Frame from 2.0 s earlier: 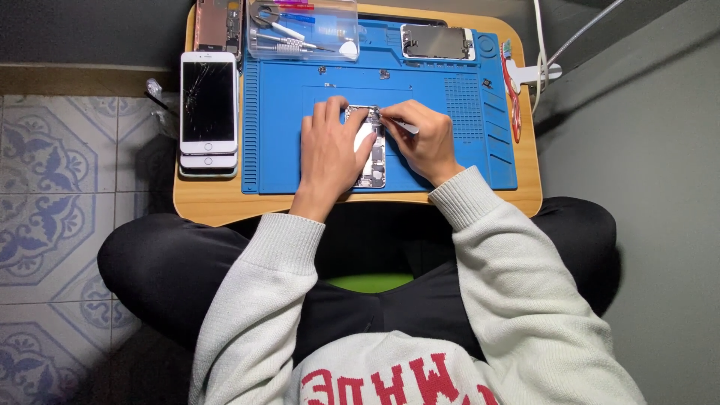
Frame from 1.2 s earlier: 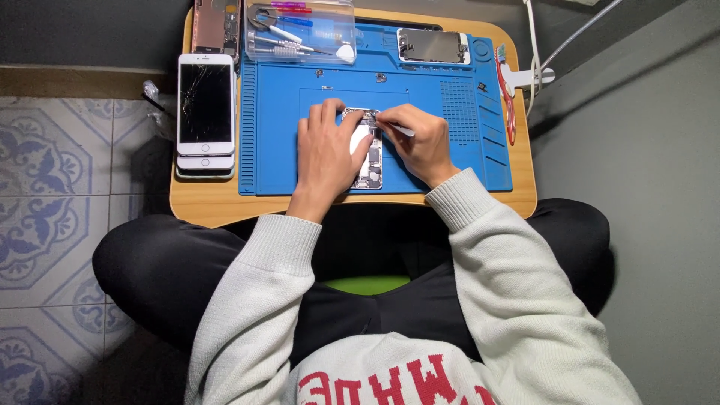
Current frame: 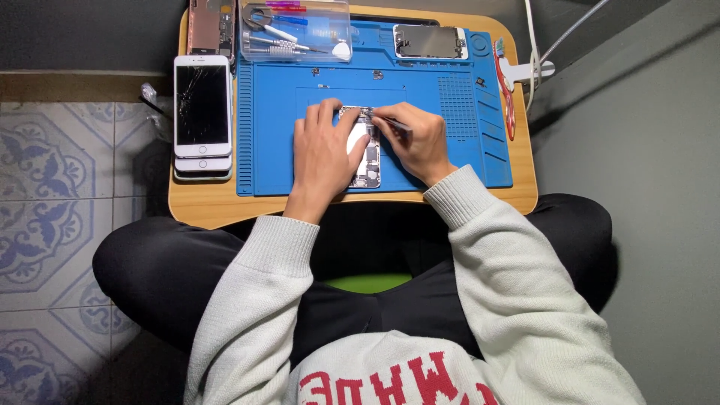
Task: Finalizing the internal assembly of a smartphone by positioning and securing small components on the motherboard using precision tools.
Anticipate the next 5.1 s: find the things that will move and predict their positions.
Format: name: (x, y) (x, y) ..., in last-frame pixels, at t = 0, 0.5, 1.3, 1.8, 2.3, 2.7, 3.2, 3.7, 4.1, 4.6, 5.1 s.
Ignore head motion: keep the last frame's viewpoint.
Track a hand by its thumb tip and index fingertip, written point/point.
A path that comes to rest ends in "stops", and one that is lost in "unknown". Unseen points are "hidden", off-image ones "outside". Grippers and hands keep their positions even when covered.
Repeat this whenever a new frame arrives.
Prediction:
metal tweezers: (393, 123) (396, 106) (393, 104) (394, 105) (392, 106) (394, 108) (402, 108) (406, 104) (412, 101) (424, 99) (421, 105)
left hand: (366, 138)/(355, 114) (363, 139)/(355, 118) (363, 140)/(351, 117) (363, 139)/(351, 116) (363, 139)/(351, 115) (363, 140)/(351, 116) (356, 128)/(352, 123) (357, 122)/(357, 121) stops
right hand: (375, 115)/(372, 116) (378, 102)/(379, 104) (376, 100)/(375, 103) (375, 101)/(375, 106) (375, 103)/(376, 107) (375, 104)/(375, 109) (380, 107)/(375, 116) (388, 101)/(383, 109) (395, 93)/(390, 105) (408, 99)/(410, 105) (411, 112)/(409, 107)

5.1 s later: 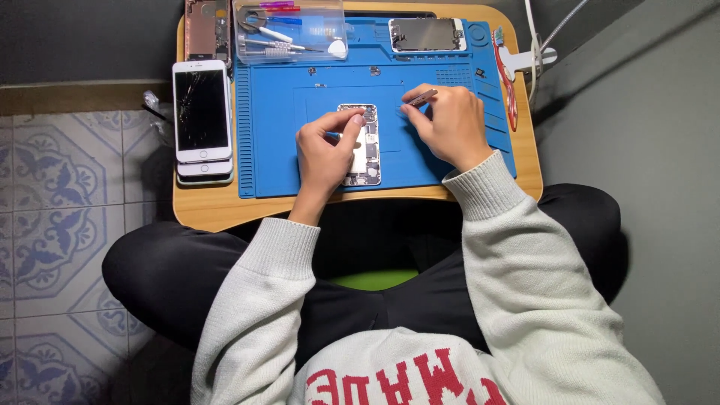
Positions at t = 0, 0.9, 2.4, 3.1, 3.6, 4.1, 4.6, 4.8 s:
metal tweezers: (419, 99) (403, 120) (401, 123) (401, 125) (402, 128) (404, 128) (399, 140) (399, 140)
right hand: (409, 106)/(407, 101) (376, 116)/(371, 119) (374, 115)/(369, 125) (373, 116)/(371, 126) (372, 118)/(370, 131) (377, 117)/(382, 123) (371, 123)/(373, 136) (371, 125)/(371, 135)

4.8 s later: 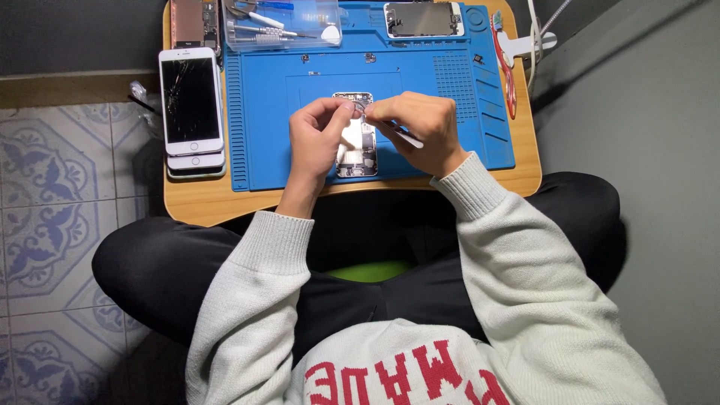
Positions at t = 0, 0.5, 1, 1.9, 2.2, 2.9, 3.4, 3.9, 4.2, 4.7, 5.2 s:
metal tweezers: (397, 129) (400, 115) (402, 114) (402, 110) (403, 109) (408, 104) (414, 90) (411, 95) (405, 104) stops
tiny silver metal bracket: (360, 108) (361, 106) (363, 110) (364, 107) (366, 106) (366, 104) (372, 86) (368, 89) (363, 106) stops
left hand: (352, 103)/(356, 103) (355, 105)/(357, 108) (357, 106)/(360, 109) (361, 105)/(364, 104) (364, 106)/(365, 103) (362, 107)/(364, 106) (383, 134)/(366, 141) (382, 137)/(379, 149) (364, 124)/(351, 100) (356, 114)/(355, 102) (351, 112)/(358, 103)
right hand: (368, 114)/(369, 124) (372, 107)/(369, 117) (374, 107)/(368, 117) (376, 103)/(372, 112) (377, 102)/(373, 113) (380, 98)/(373, 104) (388, 87)/(386, 87) (384, 92)/(382, 91) (376, 100)/(370, 107) stops

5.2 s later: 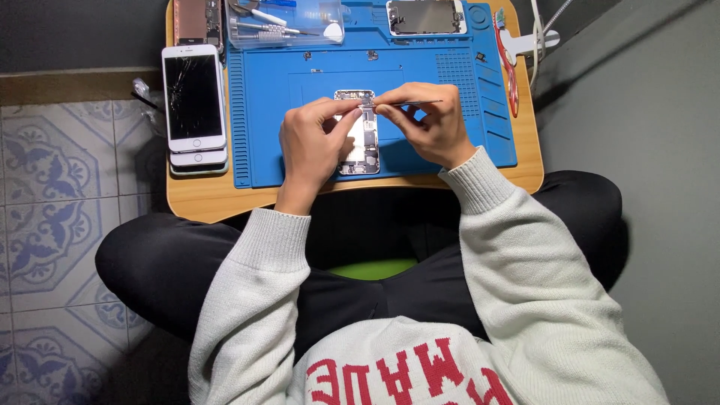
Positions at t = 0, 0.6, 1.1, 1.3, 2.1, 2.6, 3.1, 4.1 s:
metal tweezers: (406, 102) (407, 103) (401, 115) (400, 117) (403, 112) (407, 106) (405, 64) (384, 44)
tiny silver metal bracket: (366, 106) (365, 106) (362, 110) (362, 110) (366, 108) (367, 106) (363, 66) hidden
left hand: (354, 110)/(361, 101) (361, 108)/(362, 105) (359, 104)/(367, 113) (360, 106)/(366, 114) (361, 109)/(366, 110) (360, 110)/(365, 111) (376, 131)/(359, 109) (377, 134)/(358, 112)
right hand: (378, 99)/(374, 109) (378, 99)/(373, 107) (373, 107)/(367, 118) (372, 108)/(366, 120) (376, 105)/(370, 114) (378, 100)/(372, 107) (381, 63)/(376, 64) (366, 47)/(360, 47)

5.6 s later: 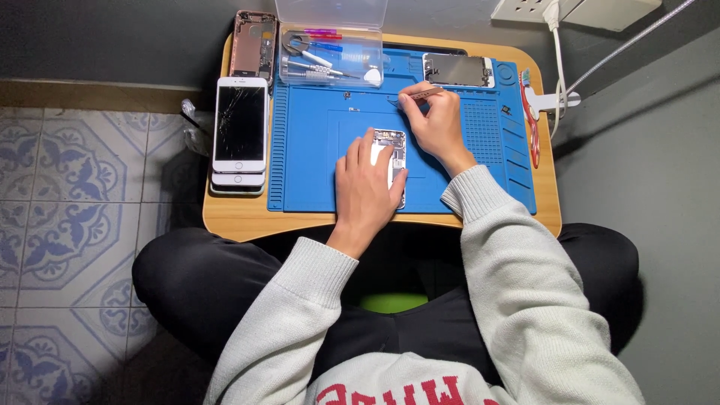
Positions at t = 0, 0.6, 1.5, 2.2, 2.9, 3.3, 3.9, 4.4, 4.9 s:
metal tweezers: (417, 94) (418, 94) (468, 109) hidden hidden hidden (500, 123) stops
small white screwdriver: (316, 58) (316, 58) (316, 58) (316, 58) (316, 58) (316, 58) (317, 59) (403, 70) (445, 137)
left hand: (404, 172)/(389, 150) (404, 173)/(389, 150) (404, 172)/(387, 145) (403, 174)/(384, 140) (399, 164)/(377, 137) (391, 164)/(379, 140) (385, 168)/(373, 156) (393, 164)/(393, 142) (405, 173)/(396, 143)
right hand: (401, 94)/(397, 97) (402, 93)/(397, 95) (449, 99)/(449, 87) (506, 115)/(507, 109) (499, 119)/(501, 108) (477, 92)/(480, 87) (334, 64)/(338, 73) (409, 72)/(414, 73) (444, 131)/(446, 135)

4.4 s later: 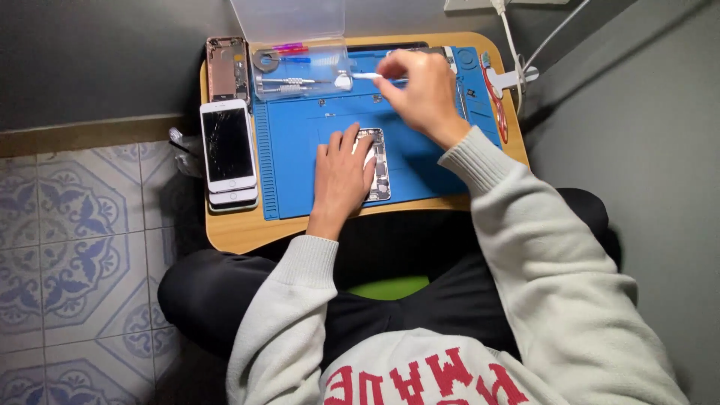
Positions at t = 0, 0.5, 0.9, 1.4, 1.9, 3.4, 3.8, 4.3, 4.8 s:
small white screwdriver: (367, 75) (414, 130) (415, 123) (414, 123) (411, 121) (395, 105) (383, 118) (380, 120) (377, 121)
left hand: (373, 160)/(370, 140) (385, 167)/(373, 140) (388, 167)/(375, 140) (388, 165)/(376, 140) (388, 173)/(374, 139) stops
right hand: (372, 76)/(377, 76) (412, 124)/(415, 127) (412, 123)/(411, 112) (410, 125)/(417, 118) (404, 127)/(415, 113) (386, 113)/(401, 90) (376, 127)/(386, 106) (374, 128)/(382, 106) (373, 127)/(379, 109)

